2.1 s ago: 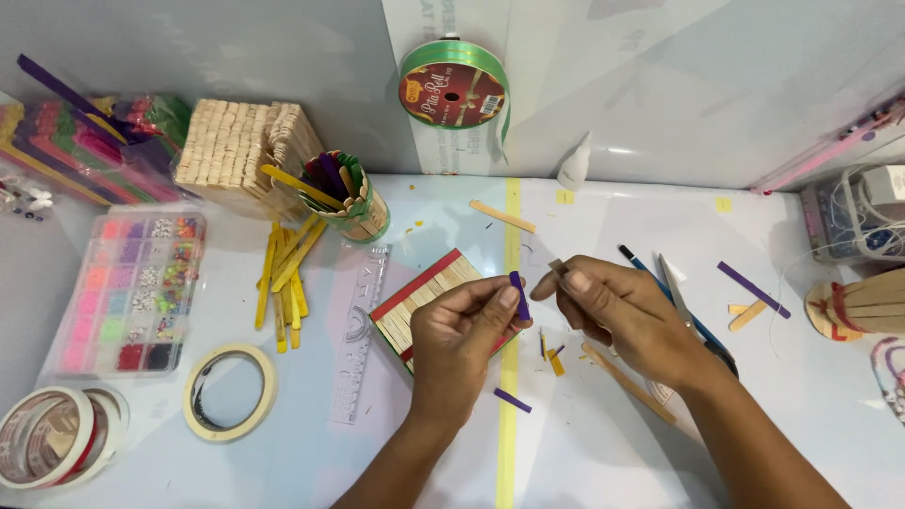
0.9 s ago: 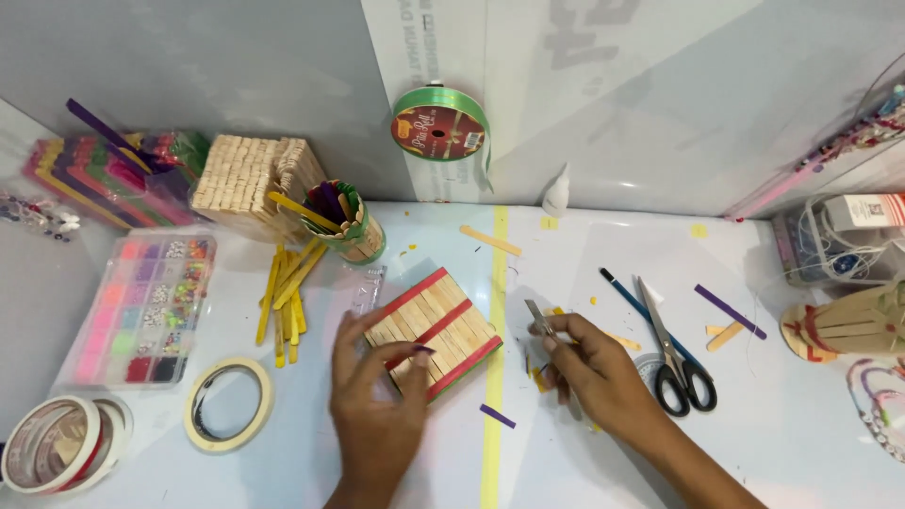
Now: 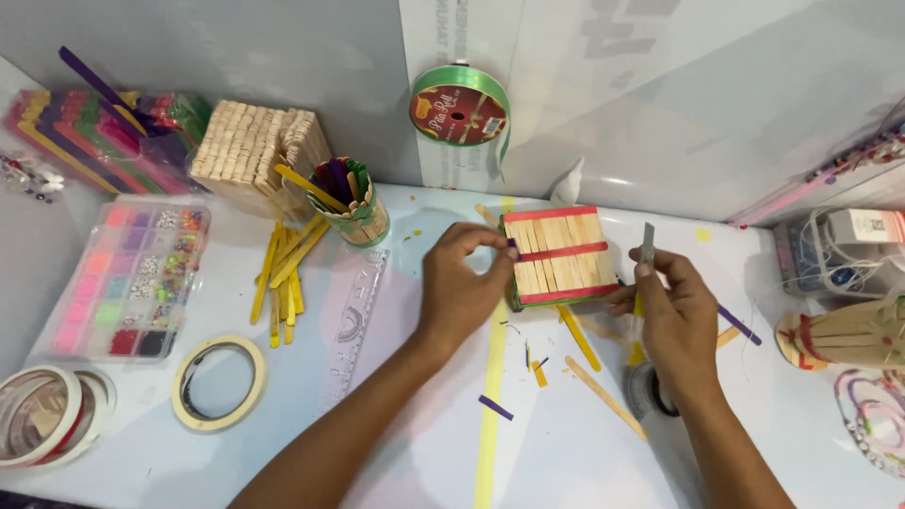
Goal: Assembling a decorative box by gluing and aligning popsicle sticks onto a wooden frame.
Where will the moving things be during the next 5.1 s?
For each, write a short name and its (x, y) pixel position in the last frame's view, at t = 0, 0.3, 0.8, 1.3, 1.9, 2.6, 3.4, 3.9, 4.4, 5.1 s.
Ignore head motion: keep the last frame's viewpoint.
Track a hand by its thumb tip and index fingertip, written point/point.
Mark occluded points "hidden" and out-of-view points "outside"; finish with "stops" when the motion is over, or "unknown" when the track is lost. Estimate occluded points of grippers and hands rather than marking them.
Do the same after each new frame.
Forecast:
short purple popsicle stick piece: (511, 245) (474, 285) (461, 288) (462, 290) (463, 291) (464, 291) (463, 291) (461, 288) (483, 309) (498, 326)
yellow and clear craft knife: (641, 290) (580, 300) (488, 322) (481, 322) (479, 323) (479, 325) (478, 327) (505, 307) (541, 310) (560, 314)
left hand: (510, 253)/(508, 250) (473, 292)/(473, 289) (459, 294)/(459, 290) (461, 295)/(459, 292) (463, 296)/(461, 291) (463, 297)/(461, 293) (462, 297)/(460, 293) (459, 296)/(458, 292) (471, 312)/(478, 312) (495, 332)/(495, 325)
right hand: (647, 267)/(635, 254) (583, 314)/(572, 288) (492, 337)/(491, 312) (485, 336)/(485, 310) (482, 334)/(481, 310) (483, 335)/(480, 310) (480, 333)/(480, 309) (508, 316)/(506, 294) (494, 315)/(493, 307) (564, 312)/(517, 292)

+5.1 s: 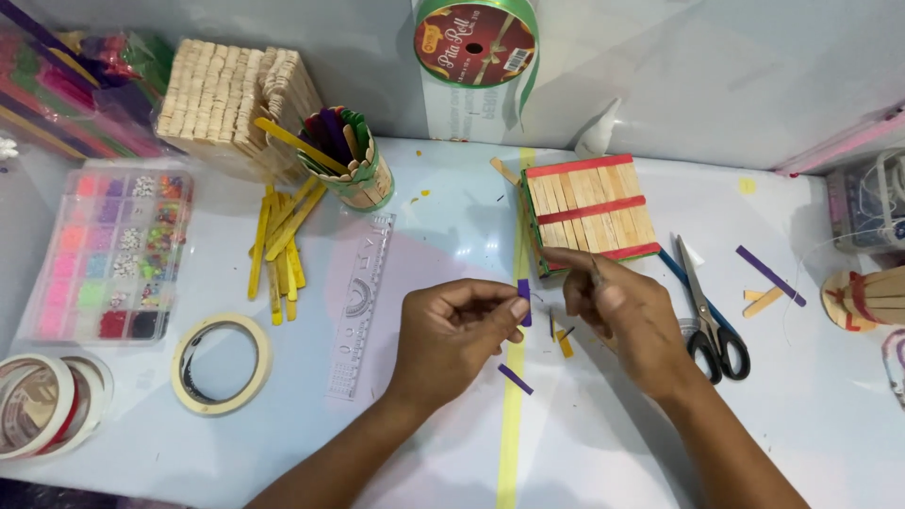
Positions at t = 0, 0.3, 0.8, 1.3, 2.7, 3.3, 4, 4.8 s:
short purple popsicle stick piece: (525, 301) (510, 296) (510, 306) (516, 315) (519, 318) stops
yellow and clear craft knife: (597, 287) (583, 289) (560, 321) (549, 327) (555, 328) stops
left hand: (522, 309)/(520, 300) (511, 301)/(507, 290) (502, 298)/(517, 300) (512, 310)/(524, 315) (514, 313)/(528, 319) (514, 317)/(530, 321) stops
right hand: (605, 287)/(545, 262) (602, 267)/(541, 260) (542, 317)/(532, 299) (529, 326)/(530, 303) (536, 323)/(534, 304) stops

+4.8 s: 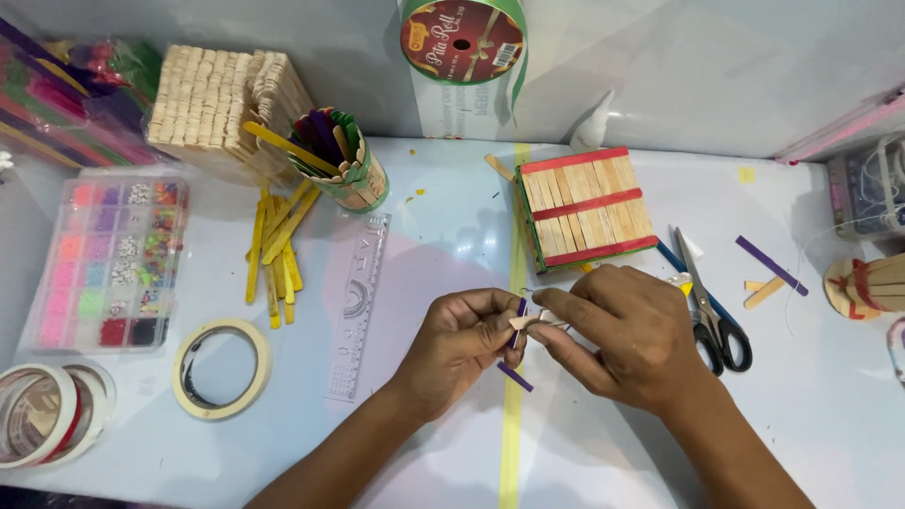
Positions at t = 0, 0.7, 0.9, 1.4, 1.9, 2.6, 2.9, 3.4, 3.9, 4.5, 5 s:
short purple popsicle stick piece: (518, 320) (520, 322) (520, 324) (521, 326) (510, 296) (508, 297) (508, 297) (508, 298) (497, 288) (533, 309) (628, 297)
yellow and clear craft knife: (554, 324) (557, 321) (558, 321) (574, 299) (587, 269) (580, 272) (576, 274) (571, 275) (562, 279) (568, 339) (568, 339)
left hand: (515, 317)/(529, 321) (514, 322)/(522, 324) (516, 323)/(523, 324) (517, 324)/(526, 330) (506, 299)/(507, 299) (504, 300)/(504, 299) (503, 299)/(502, 298) (504, 300)/(504, 299) (489, 289)/(493, 290) (527, 308)/(536, 304) (586, 293)/(588, 291)
right hand: (537, 322)/(536, 301) (538, 321)/(546, 296) (539, 321)/(546, 298) (556, 304)/(564, 284) (588, 273)/(561, 263) (583, 277)/(558, 269) (581, 279)/(553, 275) (575, 281)/(545, 277) (562, 278)/(534, 270) (556, 309)/(541, 284) (646, 298)/(640, 291)

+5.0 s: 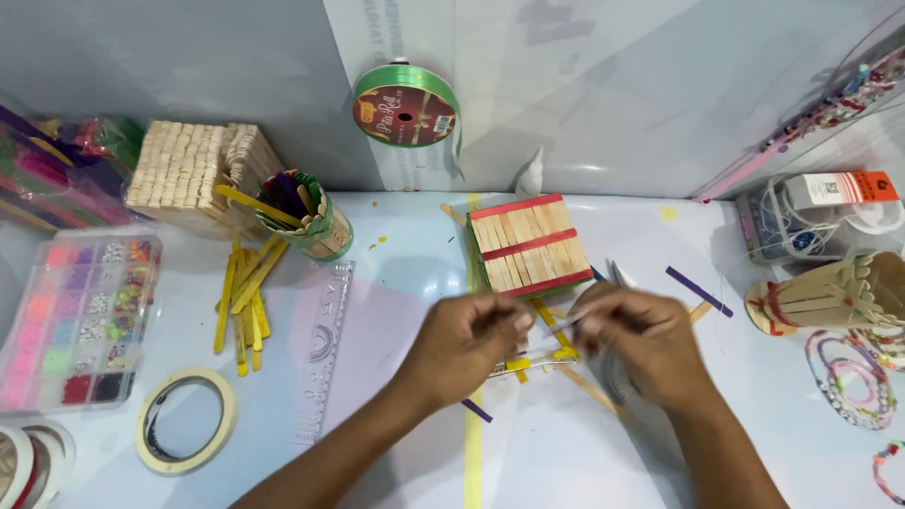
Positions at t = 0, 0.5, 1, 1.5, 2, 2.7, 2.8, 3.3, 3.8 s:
short purple popsicle stick piece: (566, 322) (674, 252) (628, 265) (517, 269) (510, 275) (500, 283) stops
popsicle stick box with red stripes: (527, 246) (541, 239) (504, 259) (476, 293) stops
left hand: (525, 320)/(530, 319) (556, 295)/(538, 188) (533, 288)/(479, 191) (484, 327)/(435, 216) (487, 313)/(443, 211) (477, 292)/(450, 207) (474, 289)/(449, 207) stops
right hand: (581, 322)/(575, 316) (702, 259)/(694, 250) (644, 285)/(645, 270) (544, 279)/(533, 263) (535, 285)/(522, 271) (528, 287)/(510, 276) stops

